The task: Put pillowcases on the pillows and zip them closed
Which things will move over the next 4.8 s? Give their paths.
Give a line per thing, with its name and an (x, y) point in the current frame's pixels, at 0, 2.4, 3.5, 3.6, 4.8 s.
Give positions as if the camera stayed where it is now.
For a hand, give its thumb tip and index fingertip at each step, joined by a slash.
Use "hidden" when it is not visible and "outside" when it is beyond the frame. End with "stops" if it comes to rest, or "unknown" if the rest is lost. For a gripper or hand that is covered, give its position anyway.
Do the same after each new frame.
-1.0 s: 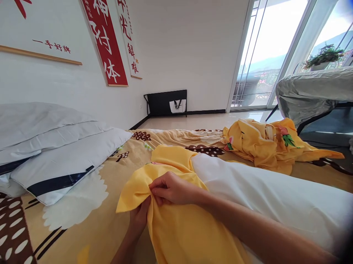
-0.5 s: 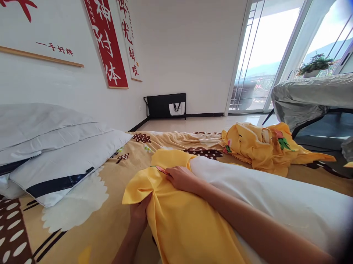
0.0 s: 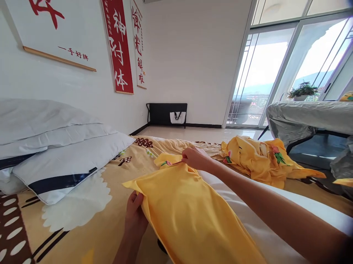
yellow pillowcase: (182, 209) (185, 216) (213, 254) (212, 255) (193, 231)
left hand: (144, 192)/(147, 189) (148, 198)/(145, 192) (138, 189)/(144, 178) (138, 189)/(144, 179) (133, 197)/(135, 190)
right hand: (183, 157)/(185, 161) outside outside outside (212, 208)/(217, 207)

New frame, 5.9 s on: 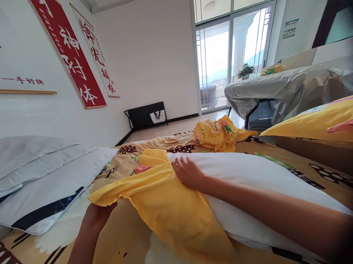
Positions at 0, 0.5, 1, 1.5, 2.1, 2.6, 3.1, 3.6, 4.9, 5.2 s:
yellow pillowcase: (168, 199) (166, 216) (164, 213) (164, 211) (160, 204) (162, 199) (162, 190) (160, 187) (158, 184) (158, 188)
white pillow: (251, 187) (251, 187) (251, 187) (251, 187) (251, 187) (251, 187) (243, 179) (239, 177) hidden (238, 184)
left hand: (110, 193)/(109, 187) (123, 191)/(122, 184) (120, 190)/(120, 183) (126, 191)/(129, 187) unknown
right hand: (177, 170)/(174, 170) (120, 197)/(127, 197) (123, 198)/(128, 192) (130, 199)/(124, 202) (188, 193)/(193, 195) (179, 209)/(171, 203) (175, 191)/(167, 183) (187, 191)/(172, 189) unknown

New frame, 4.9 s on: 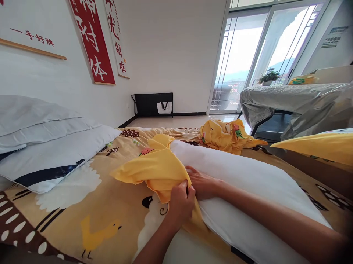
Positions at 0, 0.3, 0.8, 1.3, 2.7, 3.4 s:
yellow pillowcase: (162, 172) (163, 175) (170, 172) (173, 178) (161, 192) (164, 195)
white pillow: hidden (247, 190) (250, 191) (249, 196) (249, 196) (229, 195)
left hand: (192, 186)/(193, 193) (168, 197)/(173, 197) (164, 169)/(161, 167) (157, 169)/(155, 168) unknown

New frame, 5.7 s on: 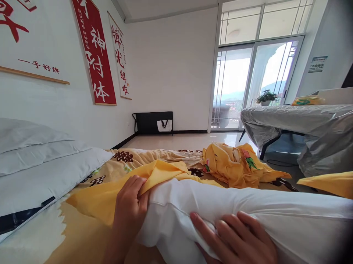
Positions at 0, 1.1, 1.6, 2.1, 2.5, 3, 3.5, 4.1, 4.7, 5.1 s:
yellow pillowcase: (119, 192) (126, 188) (133, 180) (135, 193) (153, 196) (148, 178) (145, 181) (148, 182) (131, 194) (128, 186)
white pillow: (243, 220) (249, 225) (251, 228) (269, 235) (269, 231) (269, 226) (273, 231) (263, 227) (275, 256) (265, 263)
left hand: (144, 187)/(148, 189) (142, 204)/(155, 195) (136, 193)/(142, 193) (172, 206)/(179, 208) (204, 228)/(214, 232) (178, 196)/(182, 193) (181, 207)/(187, 214) (179, 207)/(187, 217) (171, 204)/(177, 205) (161, 187)/(168, 179)
right hand: (210, 235)/(194, 212) (182, 248)/(175, 214) (180, 247)/(172, 219) (173, 240)/(169, 218) unknown

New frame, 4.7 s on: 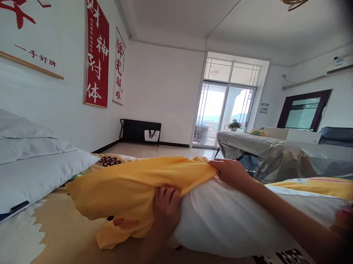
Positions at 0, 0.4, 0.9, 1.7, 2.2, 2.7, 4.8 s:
yellow pillowcase: (138, 191) (135, 184) (143, 187) (136, 190) (148, 189) (154, 196) (163, 197)
white pillow: (237, 216) (231, 212) (226, 201) (223, 200) (227, 203) (230, 209) (228, 209)
left hand: (176, 195)/(181, 195) (163, 186)/(168, 180) (172, 201)/(178, 207) (176, 217)/(175, 216) (101, 176)/(94, 164) (126, 181)/(123, 177) unknown
right hand: (216, 172)/(211, 173) (204, 175)/(200, 177) (186, 175)/(185, 178) (158, 164)/(157, 165) (172, 148)/(176, 157) (176, 156)/(180, 165) (122, 188)/(120, 186)

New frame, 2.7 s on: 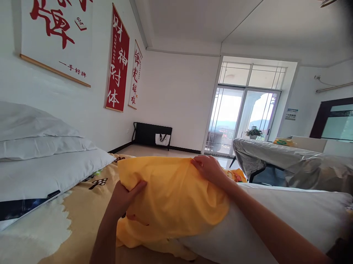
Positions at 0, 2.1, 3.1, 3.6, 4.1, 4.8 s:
yellow pillowcase: (171, 199) (182, 201) (181, 203) (180, 206) (180, 207) (177, 209)
right hand: (192, 161)/(197, 170) (144, 187)/(142, 185) (138, 192)/(140, 196) (142, 184)/(146, 184) (137, 189)/(137, 192) (142, 181)/(140, 181)

